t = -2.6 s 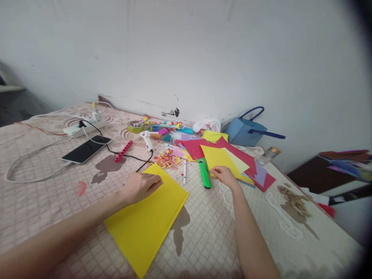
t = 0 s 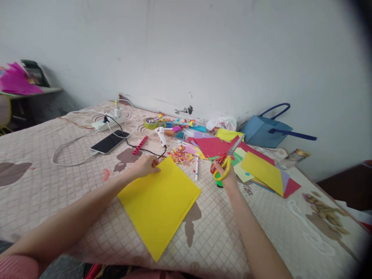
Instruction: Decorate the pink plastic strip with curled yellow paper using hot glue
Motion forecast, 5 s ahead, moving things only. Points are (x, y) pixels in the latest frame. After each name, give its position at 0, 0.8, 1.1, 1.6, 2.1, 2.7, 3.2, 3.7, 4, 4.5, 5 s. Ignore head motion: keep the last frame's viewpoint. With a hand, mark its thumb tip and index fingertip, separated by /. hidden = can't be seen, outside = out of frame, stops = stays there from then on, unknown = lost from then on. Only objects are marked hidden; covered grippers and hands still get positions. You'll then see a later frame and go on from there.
large yellow paper sheet: (160, 204) (167, 175) (167, 169) (166, 170) (151, 185) (153, 192) (153, 185) (147, 179) (151, 184) (153, 182) (164, 192)
red and yellow handled scissors: (225, 162) (209, 167) (206, 168) (201, 170) (189, 177) (185, 181) (184, 181) (186, 178) (188, 178) (189, 178) (204, 168)
left hand: (161, 169)/(157, 166) (160, 152)/(156, 154) (158, 149)/(153, 151) (153, 149)/(150, 150) (141, 158)/(137, 152) (184, 155)/(182, 155) (177, 146)/(171, 150) (173, 183)/(174, 185) (182, 221)/(187, 218) (182, 199)/(183, 198) (185, 222)/(184, 230)
right hand: (214, 161)/(218, 161) (196, 169)/(202, 170) (194, 171)/(199, 172) (190, 175)/(195, 174) (178, 184)/(185, 180) (176, 186)/(182, 181) (176, 186)/(182, 181) (177, 184)/(184, 180) (178, 183)/(184, 180) (179, 182)/(185, 181) (194, 171)/(199, 172)

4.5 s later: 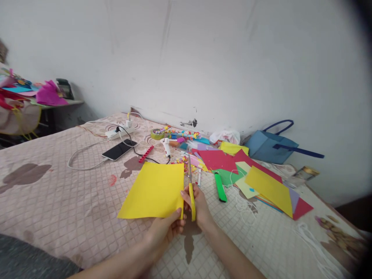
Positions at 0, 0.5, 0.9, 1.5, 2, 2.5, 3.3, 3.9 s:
large yellow paper sheet: (156, 190) (165, 200) (165, 202) (160, 186) (161, 182) (174, 187) (172, 208) (154, 196)
red and yellow handled scissors: (191, 189) (206, 180) (207, 178) (198, 154) (216, 180) (200, 255) (222, 202) (209, 174)
left hand: (183, 210)/(184, 210) (185, 233)/(184, 243) (180, 236)/(179, 240) (171, 209)/(170, 212) (173, 205)/(173, 204) (186, 217)/(184, 212) (182, 255)/(178, 254) (162, 226)/(160, 234)
right hand: (180, 192)/(186, 192) (195, 182)/(201, 184) (198, 179)/(204, 180) (190, 156)/(194, 156) (210, 179)/(207, 181) (210, 248)/(183, 249) (209, 195)/(214, 199) (196, 174)/(201, 175)

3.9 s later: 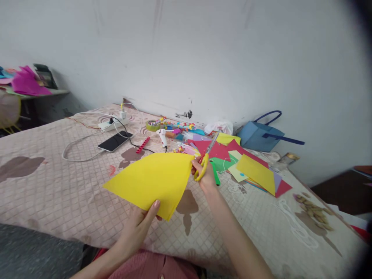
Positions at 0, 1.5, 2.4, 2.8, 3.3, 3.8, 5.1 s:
large yellow paper sheet: (155, 181) (154, 167) stops
red and yellow handled scissors: (205, 160) (174, 230) (174, 231) (174, 231) (174, 232) (174, 233) hidden
left hand: (164, 206)/(162, 213) (167, 185)/(168, 181) (168, 187)/(169, 184) (167, 187)/(169, 184) (173, 189)/(172, 186) (172, 190)/(172, 186) (170, 189)/(174, 189)
right hand: (192, 160)/(198, 161) (182, 220)/(161, 240) (180, 221)/(163, 243) stops

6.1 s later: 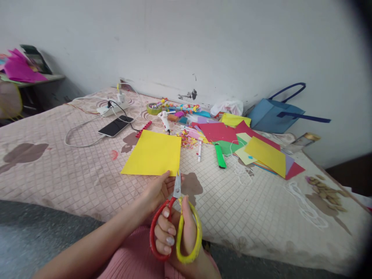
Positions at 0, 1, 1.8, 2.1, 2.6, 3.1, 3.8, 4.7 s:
left hand: (172, 174)/(181, 175) (180, 175)/(181, 177) (176, 175)/(180, 177) (176, 175)/(180, 178) (176, 178)/(180, 180) (164, 187)/(168, 182) (166, 191)/(175, 183) (164, 194)/(175, 185)
right hand: (188, 200)/(165, 223) (185, 200)/(164, 216) (184, 200)/(165, 218) (183, 199)/(165, 217) (186, 196)/(168, 216) (183, 198)/(167, 216) (182, 200)/(168, 217) (183, 197)/(168, 214)

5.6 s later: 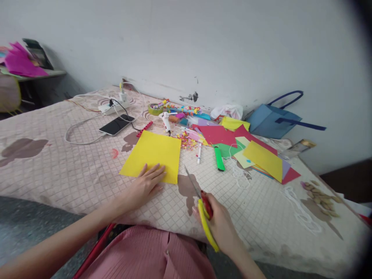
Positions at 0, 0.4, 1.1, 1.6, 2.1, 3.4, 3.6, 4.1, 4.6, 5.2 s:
large yellow paper sheet: (155, 157) (153, 157) (155, 164) (158, 172) stops
red and yellow handled scissors: (202, 204) (207, 205) (211, 202) (215, 209) (217, 210) (213, 199) (213, 199) (213, 196) (214, 186) (212, 177)
left hand: (162, 188)/(169, 176) (165, 190)/(169, 176) (167, 187)/(167, 190) (167, 197)/(180, 186) (171, 197)/(183, 186) (173, 157)/(173, 156) (170, 146)/(170, 143) (168, 140)/(165, 142) (164, 138)/(162, 140) (163, 139)/(162, 140)
right hand: (194, 209)/(197, 203) (207, 213)/(211, 201) (213, 210)/(215, 197) (218, 218)/(221, 206) (221, 220)/(224, 208) (217, 206)/(219, 197) (217, 206)/(219, 197) (217, 202)/(218, 191) (216, 191)/(218, 181) (214, 182)/(218, 172)

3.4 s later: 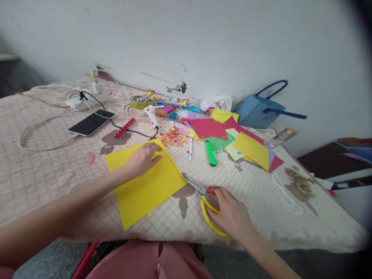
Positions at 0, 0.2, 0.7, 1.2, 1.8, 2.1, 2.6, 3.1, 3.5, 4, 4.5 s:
large yellow paper sheet: (145, 181) (144, 178) (142, 180) (145, 175) (145, 177) (145, 176) (145, 176) (146, 170) (145, 171) (148, 178) (146, 183)
red and yellow handled scissors: (206, 197) (206, 197) (206, 194) (206, 183) (204, 174) (201, 172) stops
left hand: (161, 158)/(162, 155) (158, 145)/(157, 141) (155, 139)/(152, 140) (150, 136)/(148, 138) (149, 137)/(149, 138) (150, 137)/(147, 139) (150, 137)/(148, 137) (183, 191)/(179, 181) (178, 180)/(178, 180) (172, 152)/(171, 153) (173, 155)/(171, 157)
right hand: (210, 204)/(212, 194) (210, 204)/(212, 195) (211, 200)/(211, 188) (209, 188)/(211, 177) (206, 179)/(210, 168) (203, 176)/(207, 167) stops

